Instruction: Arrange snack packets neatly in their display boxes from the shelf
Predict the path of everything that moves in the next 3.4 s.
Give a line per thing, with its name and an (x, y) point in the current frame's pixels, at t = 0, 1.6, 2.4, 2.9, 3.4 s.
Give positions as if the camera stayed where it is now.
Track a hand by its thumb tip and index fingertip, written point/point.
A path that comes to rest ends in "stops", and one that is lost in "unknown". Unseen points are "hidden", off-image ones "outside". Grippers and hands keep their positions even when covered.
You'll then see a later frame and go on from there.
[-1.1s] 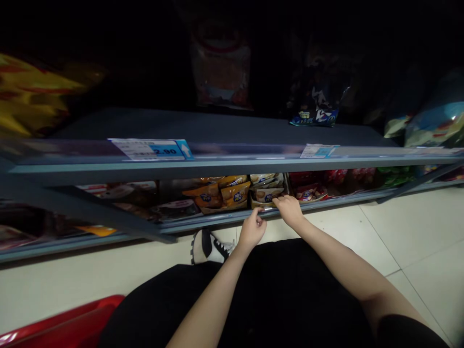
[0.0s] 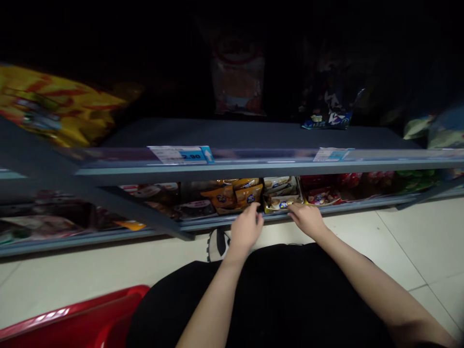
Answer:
yellow cardboard display box of yellow snack packets: (236, 197) (236, 233) (273, 306) (272, 295) (275, 281)
bunch of yellow snack packets: hidden (257, 274) (257, 274) (257, 274) (263, 265)
right hand: (290, 213)/(290, 212) (249, 267)/(247, 273) unknown

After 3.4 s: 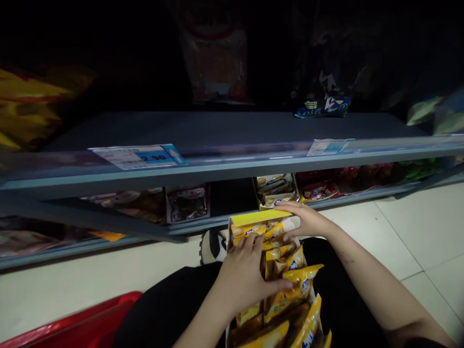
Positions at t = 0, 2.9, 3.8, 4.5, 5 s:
yellow cardboard display box of yellow snack packets: (272, 285) (269, 284) (269, 292) stops
bunch of yellow snack packets: (257, 271) (226, 189) (229, 193) stops
yellow snack packet with blue logo: hidden (256, 248) (257, 247) (262, 250) (265, 252)
left hand: (291, 285)/(268, 236) (219, 169)/(212, 166) (254, 247)/(263, 245) (251, 249)/(259, 253) (259, 235)/(265, 223)
right hand: (282, 237)/(273, 209) (289, 210)/(293, 219) (288, 215)/(306, 230) (285, 229)/(275, 222) (282, 225)/(280, 228)

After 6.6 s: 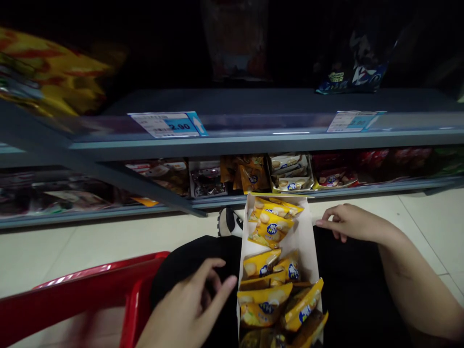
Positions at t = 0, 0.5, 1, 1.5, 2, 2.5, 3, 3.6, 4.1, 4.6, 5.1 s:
yellow cardboard display box of yellow snack packets: (278, 271) (280, 280) (275, 276) (263, 275) (223, 274) (230, 272) (237, 271) (242, 269) (246, 271) (263, 260) (273, 259)
yellow snack packet with blue logo: (270, 229) (270, 229) (270, 231) (260, 221) (226, 207) (228, 198) (224, 171) (253, 203) (250, 203) (273, 208) (281, 212)
left hand: (226, 279)/(221, 269) (242, 322)/(237, 282) (229, 308)/(234, 274) (205, 307)/(220, 260) (147, 323)/(171, 266) unknown
right hand: (315, 224)/(328, 231) (305, 212)/(311, 213) (280, 221)/(288, 211) (269, 222)/(271, 217) (237, 205)/(240, 206) (241, 197)/(249, 200) (241, 177)/(244, 180) (261, 224)/(256, 224) (256, 212)/(269, 215) (281, 206)/(277, 191) (297, 215)/(293, 203)

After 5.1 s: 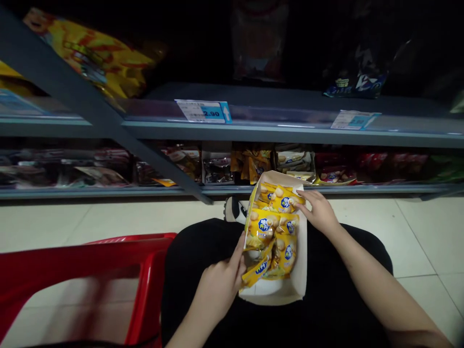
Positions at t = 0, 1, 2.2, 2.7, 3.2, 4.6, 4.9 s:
yellow cardboard display box of yellow snack packets: (276, 240) (285, 242) (273, 238) (275, 237) (346, 257) (356, 244) (351, 243)
yellow snack packet with blue logo: (284, 201) hidden (289, 203) (347, 233) stops
left hand: (238, 263)/(242, 236) (295, 290)/(299, 254) (205, 242)/(210, 248) (248, 262)/(247, 252) outside/(335, 304) (337, 272)/(319, 256) (335, 268)/(320, 253)
right hand: (299, 205)/(295, 193) (313, 219)/(309, 218) (300, 216)/(294, 209) outside unknown

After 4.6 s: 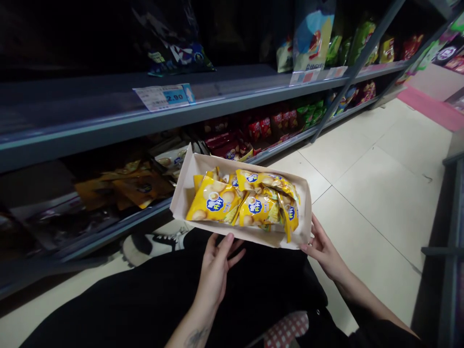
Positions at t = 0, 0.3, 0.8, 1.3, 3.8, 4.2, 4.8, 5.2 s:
yellow cardboard display box of yellow snack packets: (243, 201) (242, 203) (248, 193) (247, 195) outside outside (138, 251) (176, 234)
left hand: (232, 233)/(228, 228) (233, 230)/(228, 226) (178, 233)/(188, 221) (148, 247)/(166, 234) outside outside unknown
right hand: (302, 245)/(310, 210) (298, 243)/(308, 208) (297, 231)/(305, 203) (294, 240)/(305, 208) (227, 273)/(213, 272) (211, 233)/(203, 220) (211, 186)/(217, 193) (217, 211)/(220, 217)

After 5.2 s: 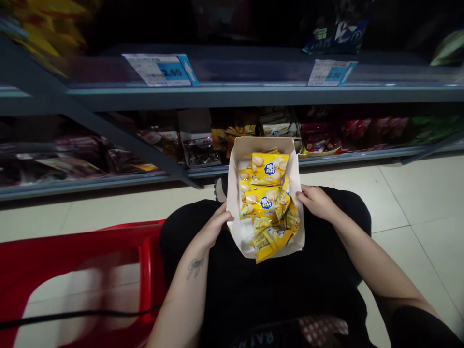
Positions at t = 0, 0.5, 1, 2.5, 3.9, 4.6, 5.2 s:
yellow cardboard display box of yellow snack packets: (266, 198) (265, 210) (269, 206) stops
yellow snack packet with blue logo: (269, 168) (269, 168) (269, 168) (248, 150) (247, 143) (249, 155) (226, 129)
yellow snack packet with blue logo: hidden hidden hidden (267, 164) (269, 162) (264, 149) (280, 146)
yellow snack packet with blue logo: hidden hidden hidden (246, 160) (234, 139) (244, 157) (204, 134)
left hand: (233, 217)/(241, 199) (231, 228)/(233, 220) (241, 218)/(239, 218) (237, 162)/(243, 162) (234, 155)/(231, 149) (241, 159)/(237, 155) (208, 145)/(198, 141)
right hand: (297, 194)/(296, 201) (299, 203)/(304, 211) (296, 194)/(296, 201) (280, 162)/(269, 159) (276, 157)/(273, 154) (272, 151)/(276, 150) (286, 142)/(289, 141)

